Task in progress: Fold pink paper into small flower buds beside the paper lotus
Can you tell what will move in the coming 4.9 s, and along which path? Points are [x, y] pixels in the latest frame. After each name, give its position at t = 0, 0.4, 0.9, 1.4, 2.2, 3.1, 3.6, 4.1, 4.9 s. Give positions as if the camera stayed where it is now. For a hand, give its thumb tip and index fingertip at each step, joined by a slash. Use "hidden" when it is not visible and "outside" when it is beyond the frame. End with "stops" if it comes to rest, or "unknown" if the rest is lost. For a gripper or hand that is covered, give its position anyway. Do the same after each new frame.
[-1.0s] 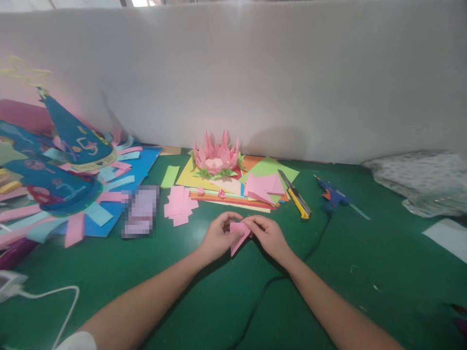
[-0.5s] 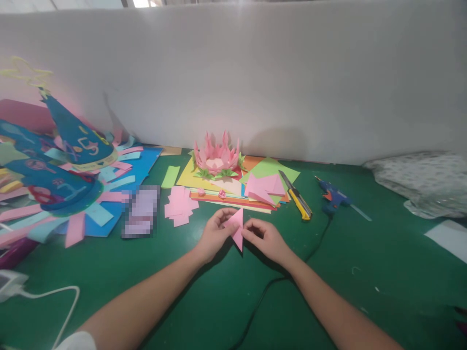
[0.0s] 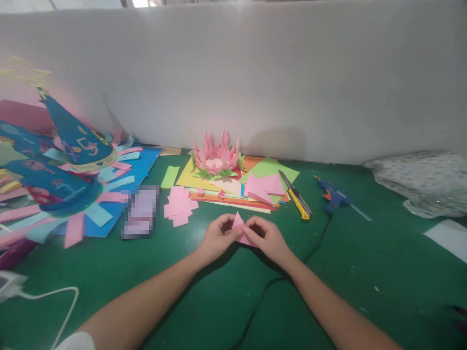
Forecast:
folded pink paper: [240, 229] [238, 228] [234, 218] [233, 218] [236, 225] [233, 216] stops
left hand: [245, 230]/[242, 225] [241, 223]/[237, 229] [232, 213]/[232, 214] [235, 215]/[232, 214] [236, 219]/[226, 221] [230, 213]/[226, 213] [233, 216]/[229, 215] [234, 220]/[234, 215] [235, 222]/[236, 216]
right hand: [244, 229]/[246, 233] [244, 228]/[246, 231] [247, 226]/[241, 218] [246, 226]/[245, 226] [246, 236]/[245, 235] [243, 225]/[237, 212] [242, 229]/[242, 227] [240, 230]/[238, 230] [240, 228]/[237, 230]

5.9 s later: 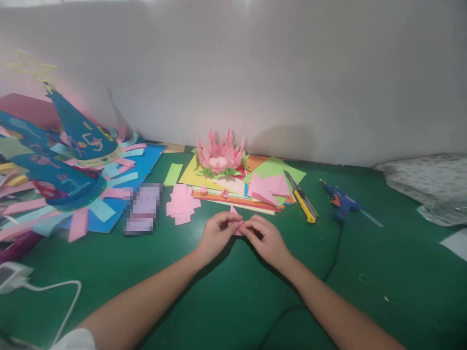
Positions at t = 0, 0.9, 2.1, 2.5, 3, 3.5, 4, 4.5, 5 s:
left hand: [239, 223]/[242, 219] [241, 226]/[243, 223] [243, 231]/[246, 221] [245, 232]/[246, 222] [247, 232]/[245, 221] [244, 226]/[240, 216] [245, 228]/[241, 217] [245, 228]/[243, 218] [243, 225]/[243, 221]
right hand: [243, 229]/[240, 233] [244, 226]/[248, 231] [245, 227]/[247, 231] [245, 226]/[248, 232] [245, 225]/[248, 230] [243, 230]/[248, 238] [243, 230]/[255, 240] [245, 227]/[248, 241] [244, 226]/[249, 241]

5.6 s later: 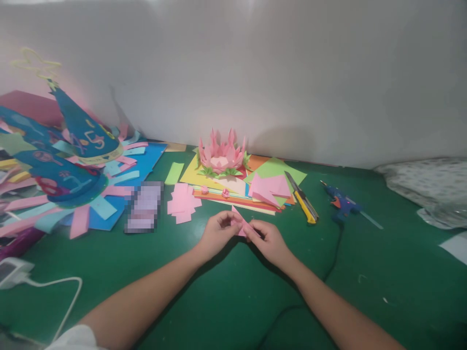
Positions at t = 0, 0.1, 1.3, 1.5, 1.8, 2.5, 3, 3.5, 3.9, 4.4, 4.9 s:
left hand: [244, 224]/[241, 222] [244, 223]/[238, 219] [243, 224]/[231, 216] [242, 224]/[240, 223] [239, 218]/[233, 208] [240, 221]/[236, 207] [240, 221]/[235, 207] [246, 223]/[243, 217] [247, 225]/[241, 219] [246, 223]/[246, 222] [246, 223]/[247, 222]
right hand: [245, 227]/[249, 241] [244, 228]/[249, 241] [245, 228]/[243, 234] [248, 225]/[242, 223] [255, 222]/[246, 215] [253, 224]/[244, 213] [254, 224]/[245, 213] [257, 223]/[247, 215] [256, 224]/[252, 217] [256, 226]/[251, 224] [254, 226]/[250, 226]

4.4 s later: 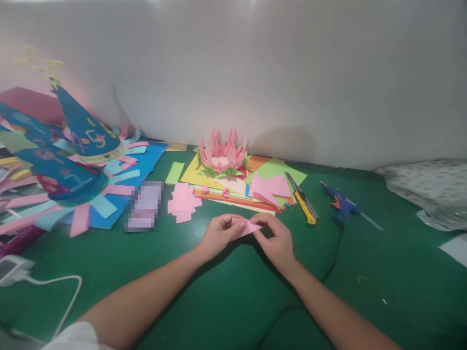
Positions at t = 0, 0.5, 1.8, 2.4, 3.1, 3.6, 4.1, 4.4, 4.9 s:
folded pink paper: [246, 227] [242, 231] [241, 234] [240, 233] [239, 234] [239, 234] [239, 233] stops
right hand: [256, 227]/[251, 224] [254, 226]/[250, 226] [251, 227]/[246, 227] [251, 229]/[244, 228] [250, 229]/[241, 226] [250, 230]/[241, 225] [254, 228]/[240, 220] stops

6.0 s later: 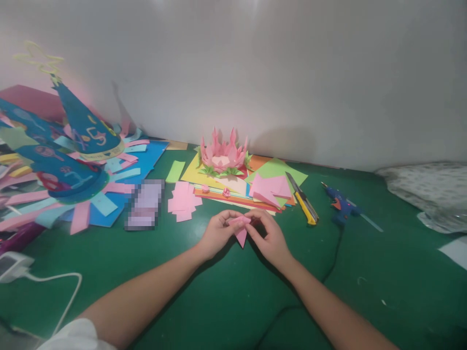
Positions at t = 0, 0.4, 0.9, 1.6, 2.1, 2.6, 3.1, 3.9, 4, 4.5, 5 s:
folded pink paper: [242, 229] [242, 231] [244, 234] [244, 237] [245, 235] [244, 225] [243, 218] [242, 217] stops
left hand: [245, 221]/[244, 219] [246, 221]/[244, 219] [247, 222]/[243, 224] [247, 224]/[244, 224] [249, 224]/[246, 220] [242, 218]/[240, 217] [239, 215]/[233, 216] [237, 215]/[237, 213] stops
right hand: [248, 224]/[244, 219] [248, 223]/[246, 220] [249, 225]/[249, 227] [249, 223]/[250, 228] [251, 220]/[251, 226] [259, 218]/[252, 220] [250, 226]/[252, 222] [251, 223]/[253, 223] stops

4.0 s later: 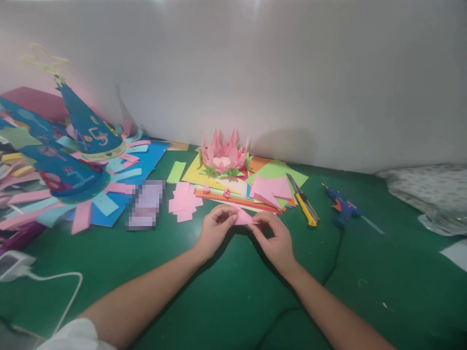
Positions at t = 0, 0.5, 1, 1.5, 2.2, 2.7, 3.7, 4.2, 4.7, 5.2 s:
right hand: [252, 224]/[253, 224] [252, 223]/[252, 225] [250, 223]/[250, 224] [251, 223]/[248, 213] [249, 224]/[248, 222] [247, 227]/[243, 223] [245, 228]/[246, 227] stops

